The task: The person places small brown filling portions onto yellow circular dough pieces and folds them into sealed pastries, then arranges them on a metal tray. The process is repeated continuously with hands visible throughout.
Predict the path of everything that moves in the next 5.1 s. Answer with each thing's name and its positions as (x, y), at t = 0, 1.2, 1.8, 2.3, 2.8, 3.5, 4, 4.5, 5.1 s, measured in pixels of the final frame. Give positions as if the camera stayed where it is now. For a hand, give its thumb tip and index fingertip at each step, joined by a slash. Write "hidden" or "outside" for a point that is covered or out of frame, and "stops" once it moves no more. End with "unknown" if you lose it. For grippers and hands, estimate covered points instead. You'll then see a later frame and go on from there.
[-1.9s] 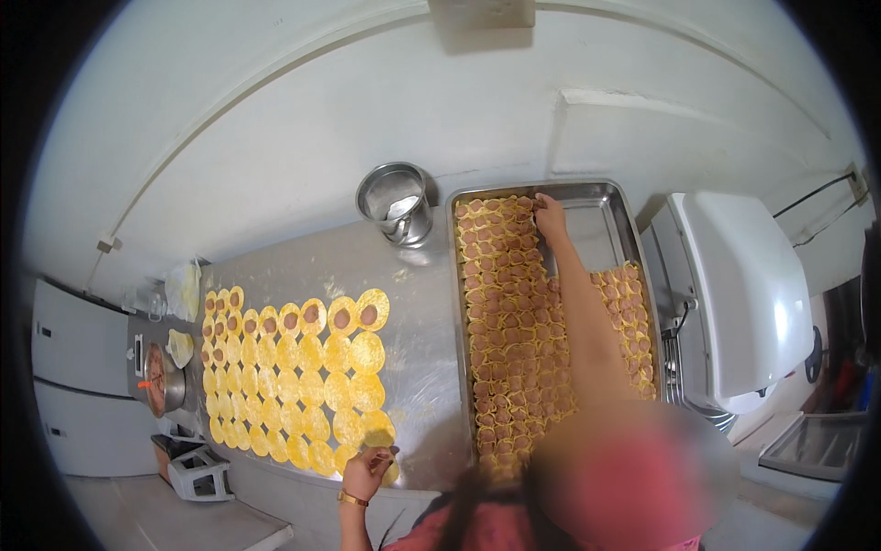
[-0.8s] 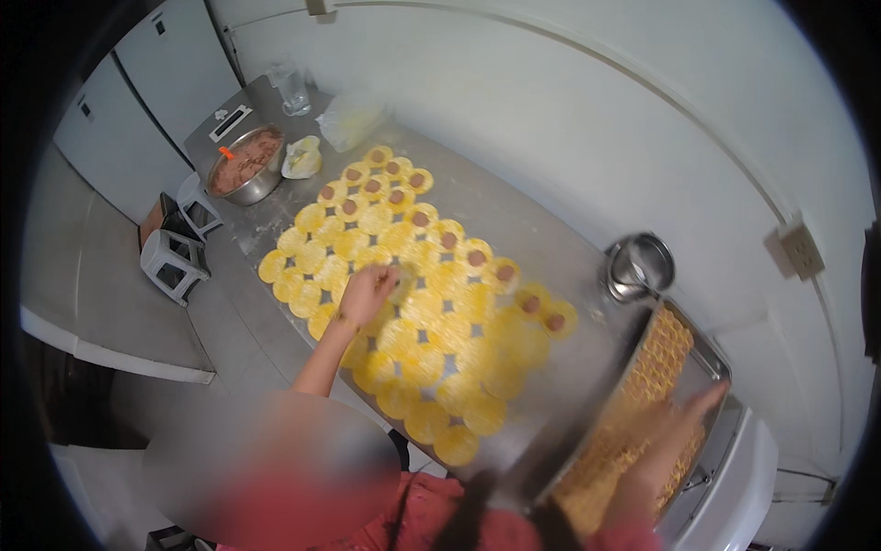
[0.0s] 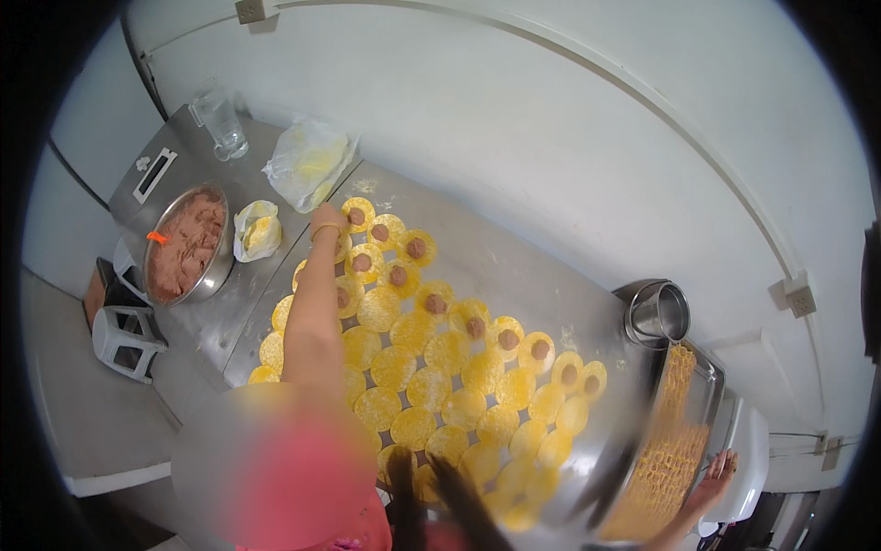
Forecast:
yellow wrapper with filling: (357, 216) (565, 508) (567, 503) (560, 508) (564, 506) (584, 508) (564, 512) (560, 517) (558, 517)
left hand: (339, 215)/(331, 214) (560, 491)/(561, 486) (557, 492)/(560, 484) (549, 496)/(556, 491) (545, 499)/(558, 491) (566, 507)/(572, 499) (548, 510)/(552, 504) stops
right hand: (732, 472)/(733, 454) (564, 516)/(561, 515) (559, 515)/(563, 507) (561, 515)/(565, 508) (561, 519)/(571, 510) (571, 518)/(581, 510) (555, 514)/(566, 506) (552, 523)/(566, 514) (555, 522)/(564, 517)

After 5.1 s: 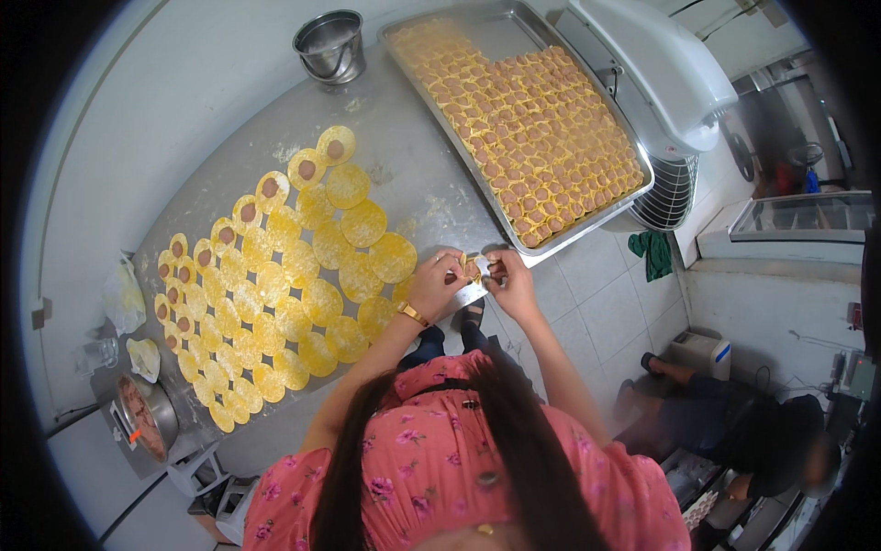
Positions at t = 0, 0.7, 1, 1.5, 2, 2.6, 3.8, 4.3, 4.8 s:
yellow wrapper with filling: (471, 269) (474, 267) (474, 266) (476, 266) (475, 265) (469, 262) (476, 67) (479, 67) (486, 63)
left hand: (466, 278)/(458, 268) (469, 276)/(464, 265) (468, 278)/(462, 263) (471, 276)/(467, 263) (469, 273)/(464, 260) (454, 269)/(450, 254) (436, 300)/(431, 288) (432, 297)/(426, 283) (429, 298)/(424, 287)
right hand: (488, 273)/(488, 260) (482, 273)/(479, 255) (483, 274)/(479, 256) (483, 274)/(479, 252) (484, 275)/(479, 255) (475, 265)/(468, 248) (490, 64)/(473, 63) (497, 63)/(476, 64) (494, 58)/(479, 62)

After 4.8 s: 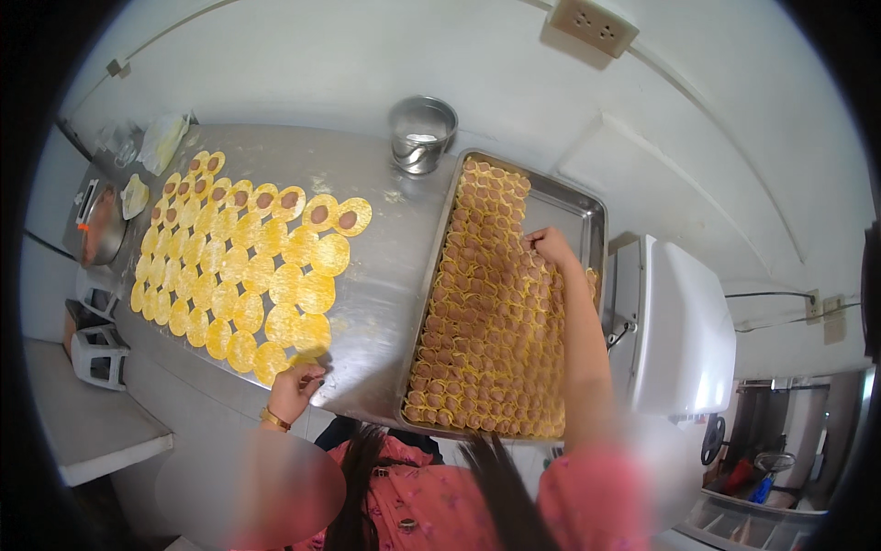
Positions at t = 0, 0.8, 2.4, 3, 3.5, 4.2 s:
yellow wrapper with filling: (197, 164) (200, 164) (361, 368) (359, 362) (357, 368) (354, 369)
left hand: (316, 382)/(319, 373) (193, 176)/(195, 178) (352, 358)/(364, 353) (349, 365)/(348, 358) (342, 364)/(345, 359) (351, 372)/(354, 359)
right hand: (537, 244)/(524, 237) (555, 321)/(554, 302) (378, 384)/(380, 374) (366, 379)/(372, 370) (370, 380)/(376, 371) (364, 383)/(366, 367)

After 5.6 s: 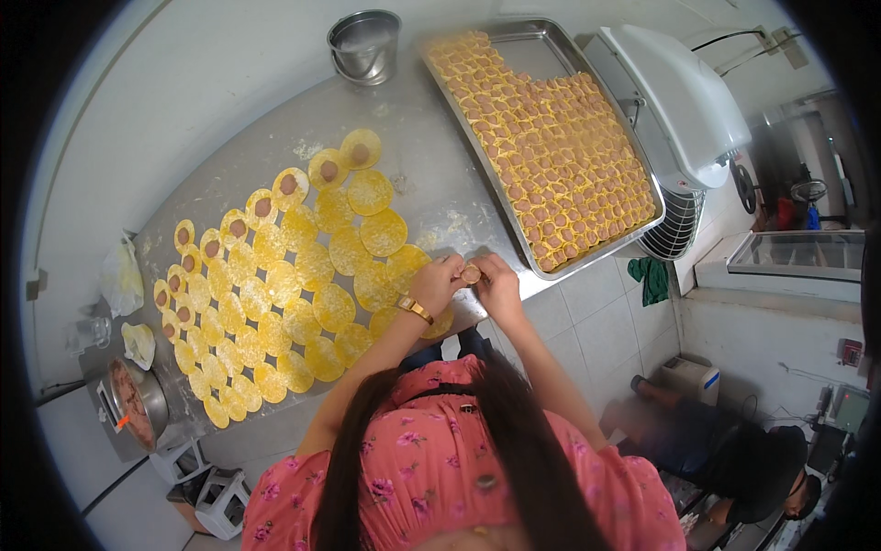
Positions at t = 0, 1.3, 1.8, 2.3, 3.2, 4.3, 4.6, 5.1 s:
yellow wrapper with filling: (469, 274) (501, 78) (496, 80) hidden hidden (518, 70) stops
yellow wrapper with filling: (184, 234) (184, 234) (184, 234) (184, 234) (186, 219) (474, 262) (475, 255) (474, 264)
left hand: (467, 281)/(458, 270) (428, 299)/(420, 290) (439, 290)/(433, 278) (239, 259)/(237, 259) (179, 225)/(180, 225) (459, 269)/(467, 254) (465, 269)/(461, 263) (458, 272)/(455, 268)
right hand: (479, 280)/(471, 261) (513, 80)/(497, 75) (512, 79)/(494, 78) (562, 55)/(555, 44) (517, 174)/(502, 157) (485, 275)/(484, 260) (487, 271)/(488, 252) (487, 271)/(485, 250)

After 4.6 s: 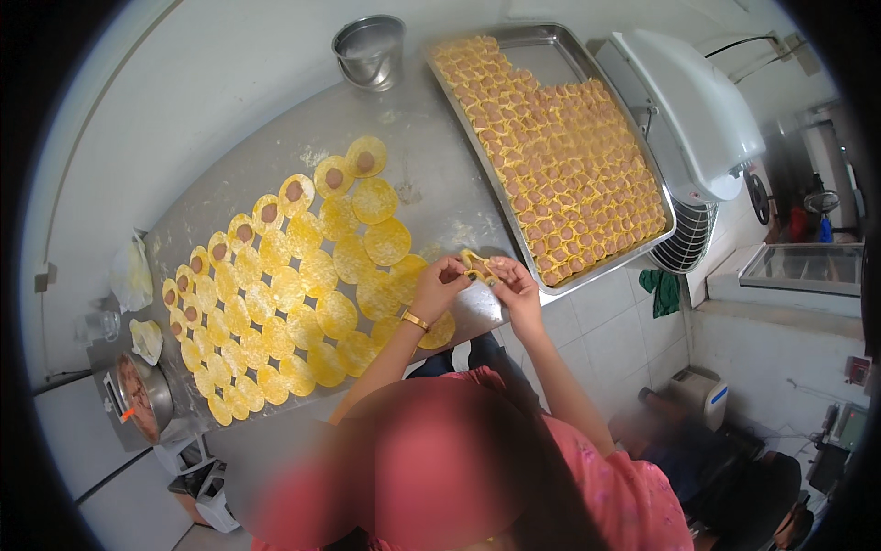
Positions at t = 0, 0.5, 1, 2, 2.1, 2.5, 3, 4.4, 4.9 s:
yellow wrapper with filling: (478, 267) (477, 276) (475, 282) (476, 281) (475, 284) (479, 285) (483, 278) (483, 272) (484, 270)

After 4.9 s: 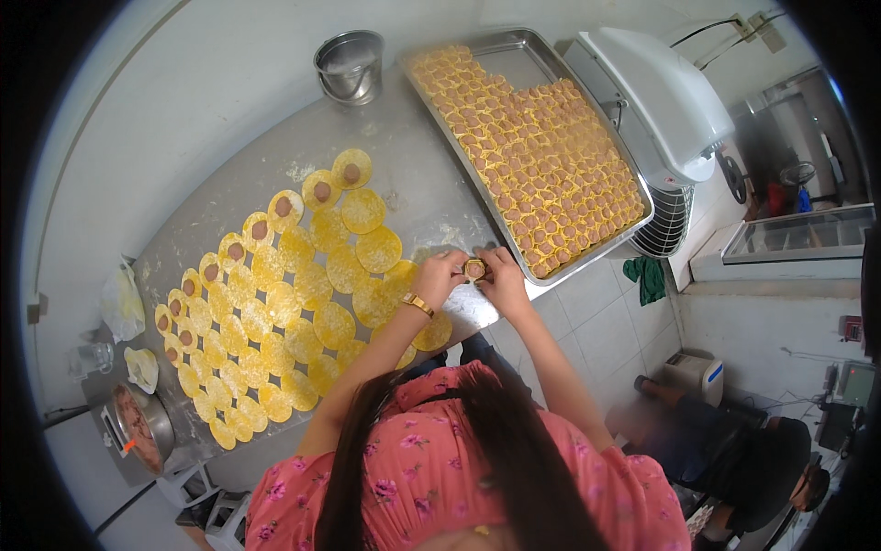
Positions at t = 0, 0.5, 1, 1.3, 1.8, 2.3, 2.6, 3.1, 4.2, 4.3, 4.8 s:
yellow wrapper with filling: (474, 270) (475, 269) (471, 272) (506, 165) (479, 80) (476, 84) (478, 81) hidden hidden hidden hidden
yellow wrapper with filling: (162, 321) (162, 321) (162, 321) (162, 321) (162, 321) (162, 321) (162, 321) (162, 321) (171, 322) (163, 315) (232, 346)
left hand: (468, 277)/(464, 264) (468, 278)/(465, 264) (453, 277)/(451, 263) (402, 273)/(395, 261) (407, 320)/(398, 312) (429, 309)/(420, 297) (422, 314)/(414, 306) (245, 283)/(240, 283) (179, 334)/(169, 332) (164, 314)/(166, 313) (286, 277)/(280, 272)
right hand: (485, 277)/(477, 259) (485, 276)/(476, 257) (482, 282)/(469, 261) (511, 175)/(507, 158) (478, 81)/(480, 74) (482, 84)/(471, 81) (486, 82)/(475, 82) (522, 59)/(518, 47) (500, 191)/(486, 185) (475, 188)/(466, 182) (317, 242)/(315, 248)

